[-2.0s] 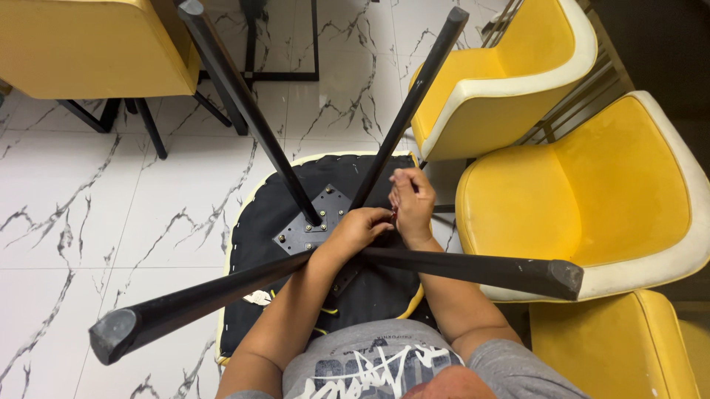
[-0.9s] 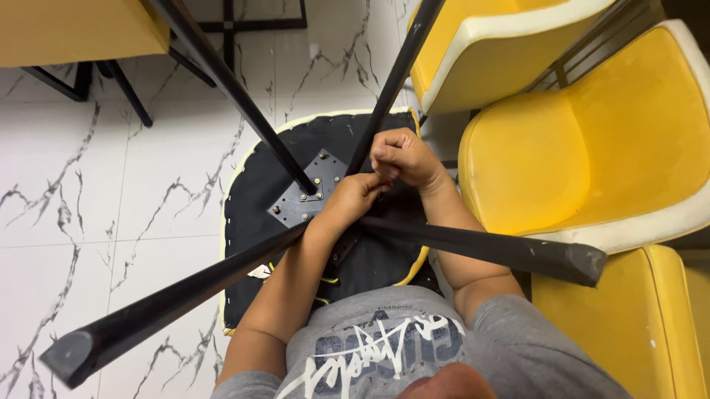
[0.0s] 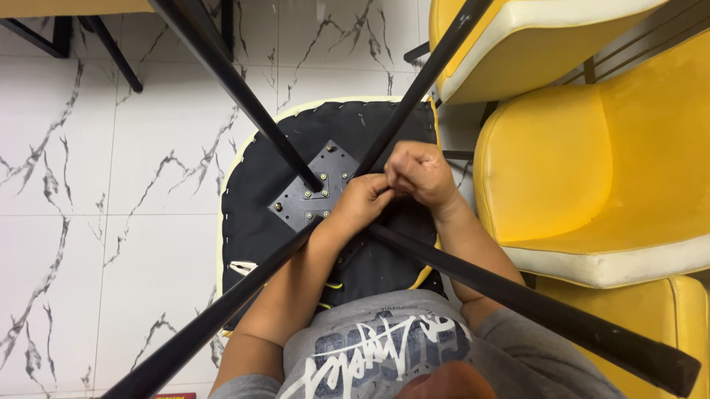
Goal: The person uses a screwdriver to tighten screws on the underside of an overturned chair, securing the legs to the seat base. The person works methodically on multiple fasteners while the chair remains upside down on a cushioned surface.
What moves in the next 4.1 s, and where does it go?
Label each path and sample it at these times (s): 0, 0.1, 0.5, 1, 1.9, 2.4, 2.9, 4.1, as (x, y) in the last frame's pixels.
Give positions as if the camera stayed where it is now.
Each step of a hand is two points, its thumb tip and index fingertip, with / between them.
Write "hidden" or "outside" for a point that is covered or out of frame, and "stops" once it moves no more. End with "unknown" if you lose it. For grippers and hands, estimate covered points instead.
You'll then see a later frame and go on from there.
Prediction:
red-handled screwdriver: (396, 186) (399, 186) hidden hidden hidden (335, 115) stops
left hand: (397, 193)/(401, 185) (399, 192)/(402, 184) (397, 193)/(399, 186) (399, 191)/(402, 184) (282, 281)/(288, 280) (316, 129)/(323, 118) (335, 136)/(342, 125) (336, 137)/(339, 131)
right hand: (397, 156)/(398, 176) (406, 152)/(399, 171) (401, 177)/(404, 187) (410, 160)/(406, 175) (428, 156)/(435, 158) (328, 96)/(331, 79) (329, 96)/(334, 82) (312, 102)/(320, 95)

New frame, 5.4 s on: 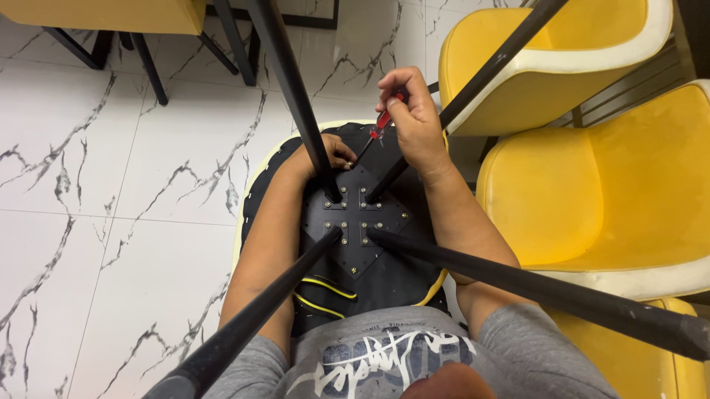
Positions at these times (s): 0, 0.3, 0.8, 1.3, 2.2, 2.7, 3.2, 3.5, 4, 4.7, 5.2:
red-handled screwdriver: (380, 123) (382, 126) (376, 130) (376, 130) (376, 131) (374, 133) (373, 133) (372, 132) (373, 133) (412, 140) (389, 159)
left hand: (346, 169)/(353, 158) (348, 172)/(349, 162) (346, 170)/(353, 161) (346, 172)/(351, 153) (347, 173)/(342, 162) (346, 173)/(345, 164) (346, 173)/(345, 163) (343, 171)/(352, 158) (347, 169)/(342, 163) (355, 161)/(369, 157) (342, 150)/(349, 144)
right hand: (390, 100)/(385, 86) (394, 100)/(389, 92) (385, 107)/(378, 101) (386, 104)/(379, 100) (386, 109)/(376, 106) (384, 109)/(373, 107) (383, 110)/(372, 108) (381, 109)/(372, 108) (381, 108)/(371, 105) (432, 116)/(441, 112) (399, 147)/(394, 142)

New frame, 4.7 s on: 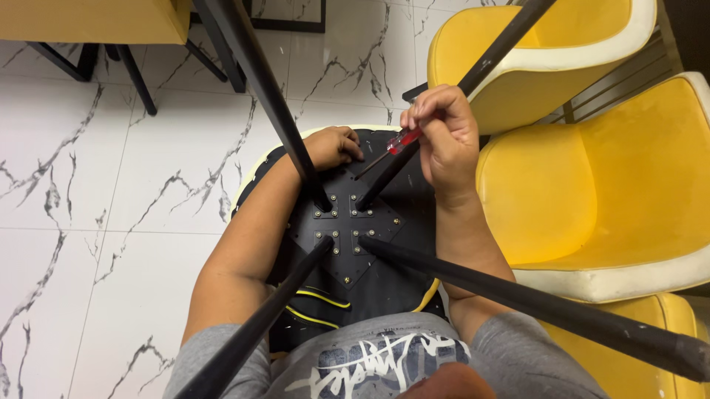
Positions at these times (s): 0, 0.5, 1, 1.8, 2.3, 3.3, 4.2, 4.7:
red-handled screwdriver: (399, 143) (377, 162) (376, 184) (420, 128) (507, 134) (395, 136) (354, 136) (358, 129)
left hand: (347, 162)/(360, 157) (333, 150)/(340, 144) (325, 128)/(331, 132) (299, 129)/(301, 136) (337, 160)/(339, 155) stops
right hand: (420, 117)/(429, 113) (388, 149)/(382, 145) (360, 192)/(361, 181) (453, 118)/(430, 114) (509, 129)/(516, 116) (378, 142)/(381, 128) (347, 148)/(344, 127) (348, 141)/(348, 118)

